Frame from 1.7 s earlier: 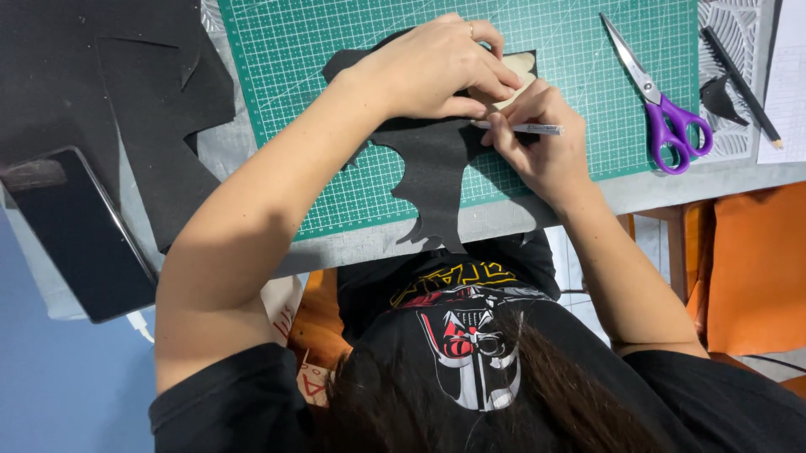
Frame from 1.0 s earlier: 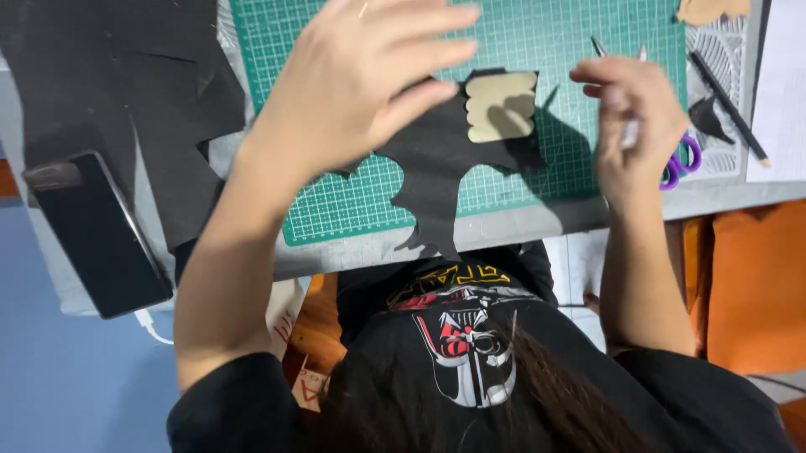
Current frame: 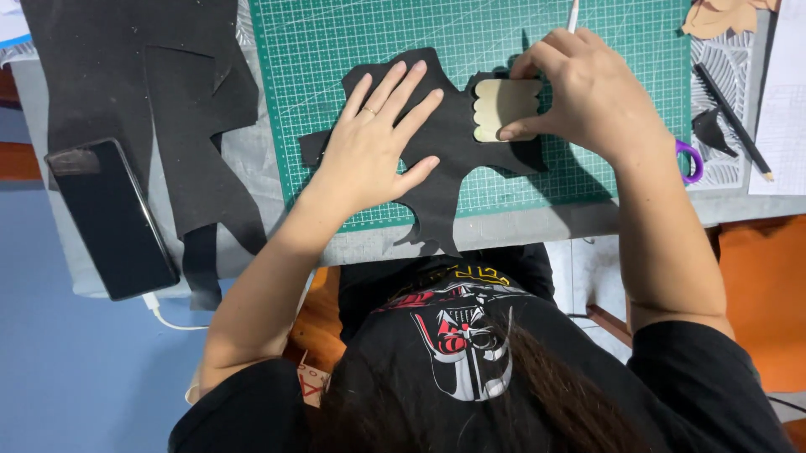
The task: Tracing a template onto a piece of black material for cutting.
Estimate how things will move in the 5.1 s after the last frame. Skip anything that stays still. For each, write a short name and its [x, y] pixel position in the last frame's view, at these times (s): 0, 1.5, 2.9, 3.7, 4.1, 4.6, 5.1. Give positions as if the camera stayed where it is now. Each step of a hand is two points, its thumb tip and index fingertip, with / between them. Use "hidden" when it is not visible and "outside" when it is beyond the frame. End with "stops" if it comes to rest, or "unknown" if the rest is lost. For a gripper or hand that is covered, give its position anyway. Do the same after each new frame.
beige scalloped template: [506, 109] [685, 86] [392, 101] [399, 90] [395, 89] stops
white marking pencil: [570, 25] [690, 153] [478, 57] stops
left hand: [434, 160]/[439, 92] [441, 164]/[435, 103] [388, 89]/[373, 97] [394, 69]/[375, 100] [393, 77]/[370, 106] [383, 86]/[368, 116] [385, 86]/[369, 116]
right hand: [513, 133]/[526, 74] [720, 97]/[749, 77] [454, 96]/[433, 70] [465, 96]/[437, 45] [432, 98]/[425, 74] stops

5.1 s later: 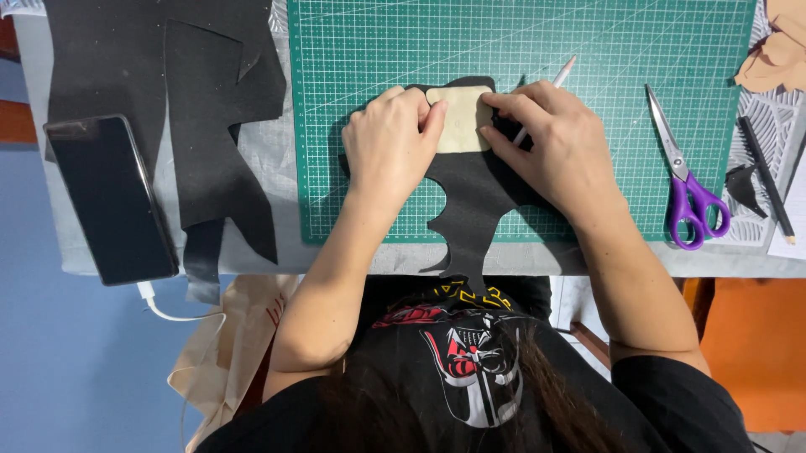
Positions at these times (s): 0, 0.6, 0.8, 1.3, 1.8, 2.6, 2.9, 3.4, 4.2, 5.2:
beige scalloped template: [460, 120] [463, 119] [463, 118] [466, 113] [514, 160] [489, 169] stops
white marking pencil: [547, 98] [549, 103] [673, 61] [574, 178] [591, 175] [570, 173] [581, 192] [574, 198] [577, 204] [567, 199]
left hand: [438, 103]/[416, 131] [439, 103]/[416, 133] [437, 101]/[414, 131] [444, 93]/[422, 123] [496, 148]/[479, 168] [468, 157]/[451, 164] [468, 157]/[452, 165] [469, 160]/[453, 168] [470, 159]/[454, 167] [473, 164]/[462, 143]
right hand: [490, 127]/[490, 98] [538, 115]/[508, 86] [640, 84]/[689, 39] [539, 181]/[532, 162] [528, 179]/[585, 111] [511, 201]/[534, 135] [536, 202]/[526, 183] [543, 209]/[516, 190] [542, 210]/[519, 190] [531, 209]/[521, 194]

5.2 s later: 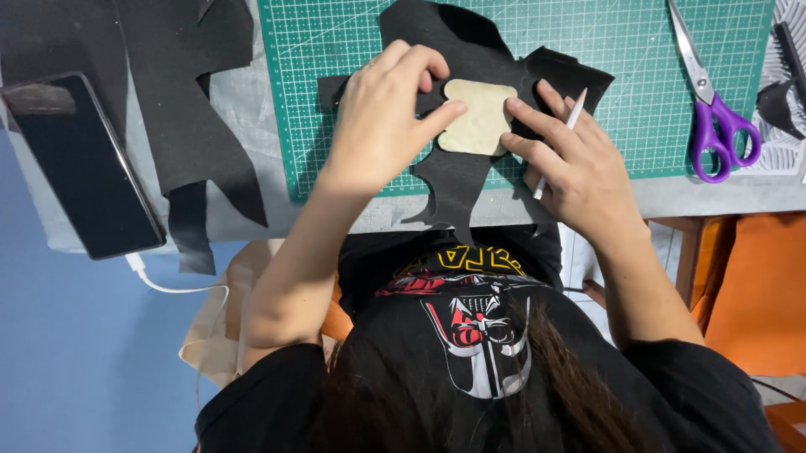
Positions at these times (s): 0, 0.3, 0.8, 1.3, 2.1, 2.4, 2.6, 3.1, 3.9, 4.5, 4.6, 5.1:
beige scalloped template: [477, 117] [478, 118] [483, 113] [489, 97] [498, 101] stops
white marking pencil: [562, 141] [562, 142] [570, 133] [629, 151] [593, 118] [589, 122] [583, 127] [566, 128] [555, 130] [523, 135] [526, 135] [512, 143]
left hand: [455, 108]/[440, 83] [455, 114]/[442, 85] [469, 139]/[493, 126] [480, 122]/[503, 111] [482, 125]/[514, 116] [481, 126]/[512, 116] [479, 126]/[511, 115] [479, 123]/[506, 117] [483, 130]/[499, 120] stops
right hand: [522, 155]/[510, 139] [523, 159]/[507, 137] [523, 155]/[512, 131] [590, 135]/[563, 100] [569, 109]/[611, 102] [564, 110]/[605, 106] [559, 114]/[599, 112] [543, 117]/[582, 113] [533, 118]/[569, 115] [502, 124]/[539, 119] [502, 124]/[541, 119] [488, 131]/[525, 127]

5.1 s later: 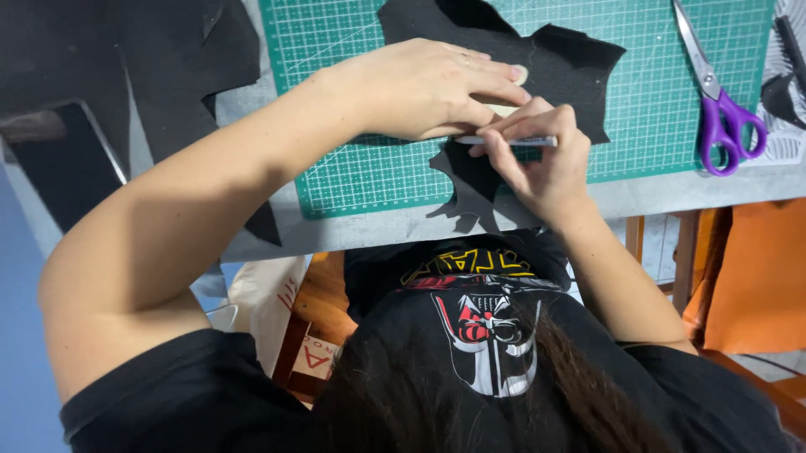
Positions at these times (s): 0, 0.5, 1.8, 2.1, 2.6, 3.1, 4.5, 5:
white marking pencil: [510, 141] [579, 122] [593, 109] [591, 111] [589, 118] [585, 115] [598, 84] [593, 91]
left hand: [477, 131]/[500, 115] [479, 129]/[505, 119] [486, 122]/[516, 116] [487, 119]/[515, 113] [486, 118]/[515, 112] [486, 117]/[518, 112] [477, 125]/[522, 115] [476, 122]/[522, 112]
right hand: [486, 130]/[523, 125] [565, 100]/[598, 99] [572, 90]/[611, 91] [571, 92]/[607, 94] [567, 100]/[605, 99] [562, 98]/[599, 97] [576, 68]/[617, 70] [574, 72]/[613, 75]

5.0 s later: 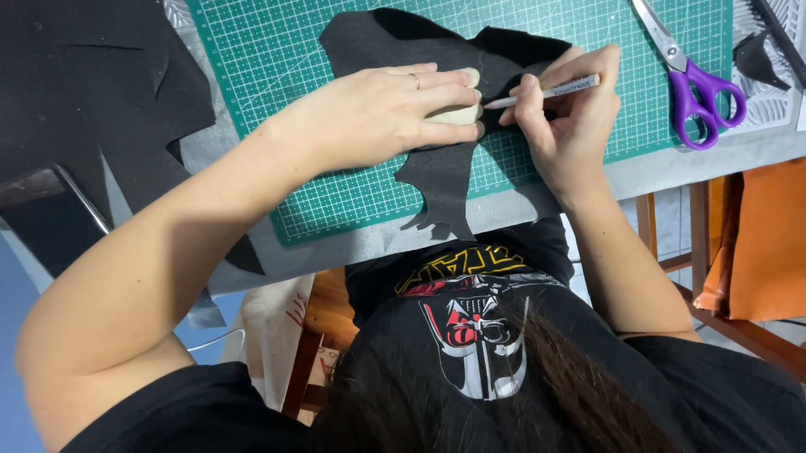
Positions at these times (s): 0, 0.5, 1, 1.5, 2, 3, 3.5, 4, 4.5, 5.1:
white marking pencil: [544, 93] [540, 100] [544, 93] [537, 79] [538, 83] [536, 84] [529, 54] [529, 61] [536, 61] [529, 62]
right hand: [523, 76]/[561, 76] [517, 84]/[556, 81] [520, 75]/[560, 76] [513, 66]/[552, 66] [516, 68]/[555, 70] [512, 67]/[552, 69] [507, 42]/[550, 38] [506, 46]/[545, 46] [517, 43]/[553, 47] [508, 46]/[545, 46]

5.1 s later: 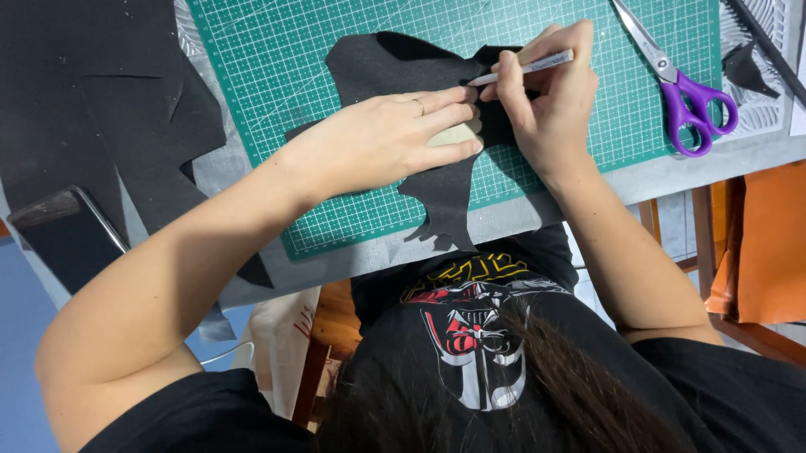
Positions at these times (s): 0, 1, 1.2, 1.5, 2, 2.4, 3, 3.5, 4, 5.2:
white marking pencil: [521, 69] [527, 81] [530, 77] [532, 71] [528, 63] [520, 78] [500, 88] [493, 86] [488, 84] [456, 84]
left hand: [437, 152]/[477, 134] [433, 146]/[480, 133] [434, 146]/[478, 133] [433, 147]/[478, 134] [453, 174]/[475, 140] [480, 174]/[473, 127] [484, 179]/[475, 125] [483, 185]/[476, 127] [485, 190]/[477, 132] [489, 193]/[483, 132]
right hand: [501, 55]/[536, 54] [508, 63]/[540, 64] [512, 59]/[544, 61] [512, 53]/[546, 56] [504, 52]/[545, 48] [498, 60]/[535, 59] [481, 71]/[512, 73] [469, 72]/[506, 72] [467, 71]/[502, 69] [434, 74]/[468, 68]

